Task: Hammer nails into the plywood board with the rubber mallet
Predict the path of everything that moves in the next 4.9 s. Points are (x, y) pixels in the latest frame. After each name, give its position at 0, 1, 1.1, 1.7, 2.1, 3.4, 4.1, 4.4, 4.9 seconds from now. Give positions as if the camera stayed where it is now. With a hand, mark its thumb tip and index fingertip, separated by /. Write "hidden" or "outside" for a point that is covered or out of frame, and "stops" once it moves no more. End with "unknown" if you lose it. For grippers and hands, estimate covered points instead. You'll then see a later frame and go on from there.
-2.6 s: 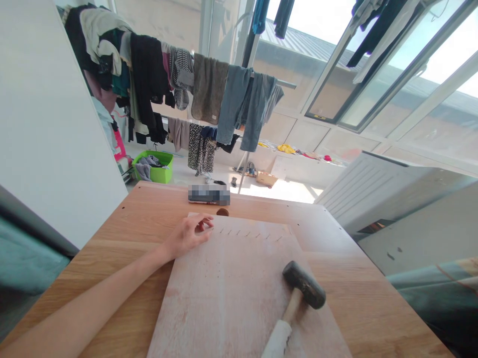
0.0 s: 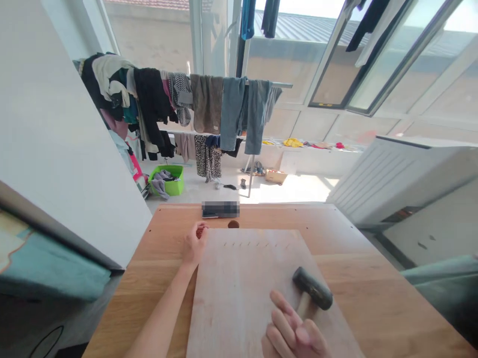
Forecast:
left hand: (207, 228)/(208, 226) outside outside outside outside outside outside outside outside

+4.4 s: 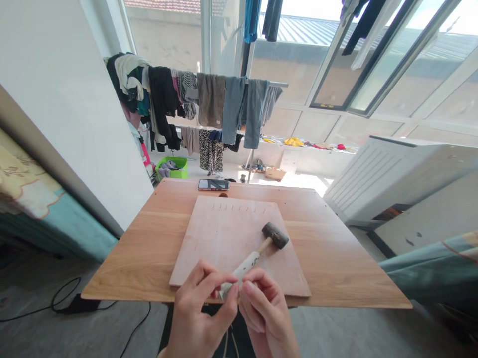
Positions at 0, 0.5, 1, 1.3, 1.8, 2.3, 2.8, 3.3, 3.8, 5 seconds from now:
left hand: (234, 286)/(236, 285) (228, 281)/(231, 284) (220, 272)/(222, 276) (222, 270)/(223, 271) (222, 273)/(226, 275) (218, 266)/(221, 267) (220, 273)/(226, 272) (215, 266)/(218, 267) (202, 274)/(206, 271) (181, 260)/(178, 258)
right hand: (247, 283)/(243, 288) (239, 281)/(234, 285) (231, 285)/(222, 277) (238, 278)/(229, 271) (234, 281)/(224, 276) (236, 280)/(227, 271) (234, 282)/(225, 276) (235, 282)/(227, 272) (205, 277)/(207, 283) (264, 283)/(272, 288)

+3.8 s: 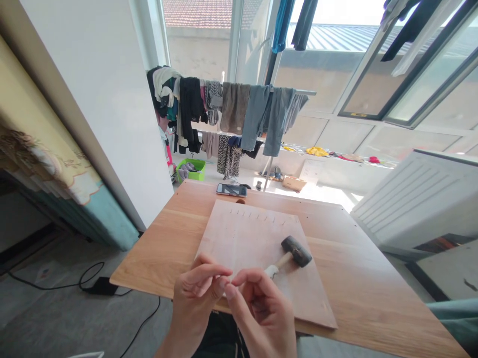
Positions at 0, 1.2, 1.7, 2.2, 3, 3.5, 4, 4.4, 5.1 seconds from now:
plywood board: (258, 254) (258, 254) (258, 254) (258, 254) (258, 254) (256, 250) (308, 260) (340, 265) (294, 253)
left hand: (226, 279)/(229, 277) (202, 261)/(198, 258) (128, 251)/(122, 257) (212, 238)/(213, 235) (234, 214)/(237, 203) (198, 249)/(216, 215) (253, 259)/(259, 224) (307, 266)/(302, 232) (260, 235)/(263, 212)
right hand: (229, 283)/(229, 290) (289, 302)/(296, 308) unknown

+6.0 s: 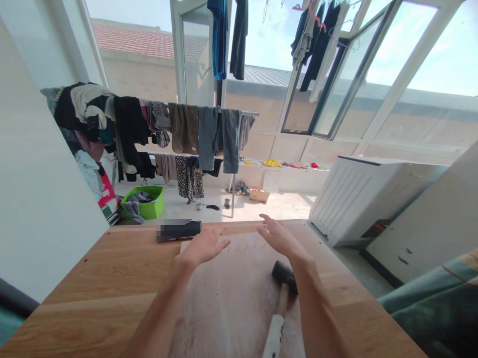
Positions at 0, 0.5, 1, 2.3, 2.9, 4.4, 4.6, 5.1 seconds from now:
bunch of small metal nails: (239, 245) (239, 245) (239, 245) (239, 245) (239, 245) (222, 247) (223, 248) (227, 246)
left hand: (229, 242)/(226, 229) (215, 255)/(216, 249) (203, 253)/(209, 251) (211, 249)/(210, 252) (210, 248)/(211, 251) (216, 247)/(221, 252) (218, 249)/(222, 254) (226, 247)/(227, 253)
right hand: (260, 228)/(258, 217) (262, 240)/(255, 233) (258, 245)/(254, 242) (253, 243)/(249, 245) (252, 245)/(250, 247) (239, 247)/(238, 252) (235, 246)/(234, 250) (232, 246)/(230, 251)

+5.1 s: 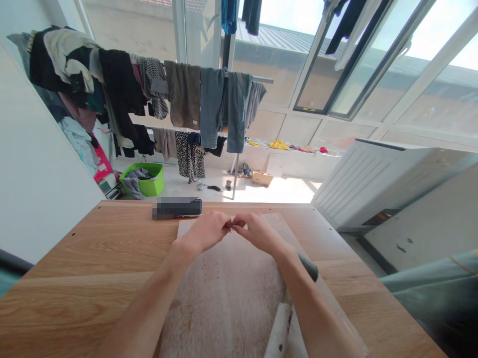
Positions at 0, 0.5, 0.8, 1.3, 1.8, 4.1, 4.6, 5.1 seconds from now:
plywood board: (239, 280) (239, 280) (239, 280) (239, 280) (239, 280) (99, 316) (178, 317) (211, 318)
bunch of small metal nails: (229, 227) (233, 232) (235, 234) (238, 249) (228, 267) (82, 288) stops
left hand: (228, 228)/(229, 233) (235, 236)/(234, 240) (232, 237)/(232, 242) (233, 260)/(237, 261) (230, 251)/(231, 251) outside outside/(112, 334) (188, 317)/(191, 298)
right hand: (235, 227)/(233, 232) (237, 233)/(236, 234) (246, 228)/(246, 227) (272, 224)/(267, 221) (247, 236)/(247, 225) unknown

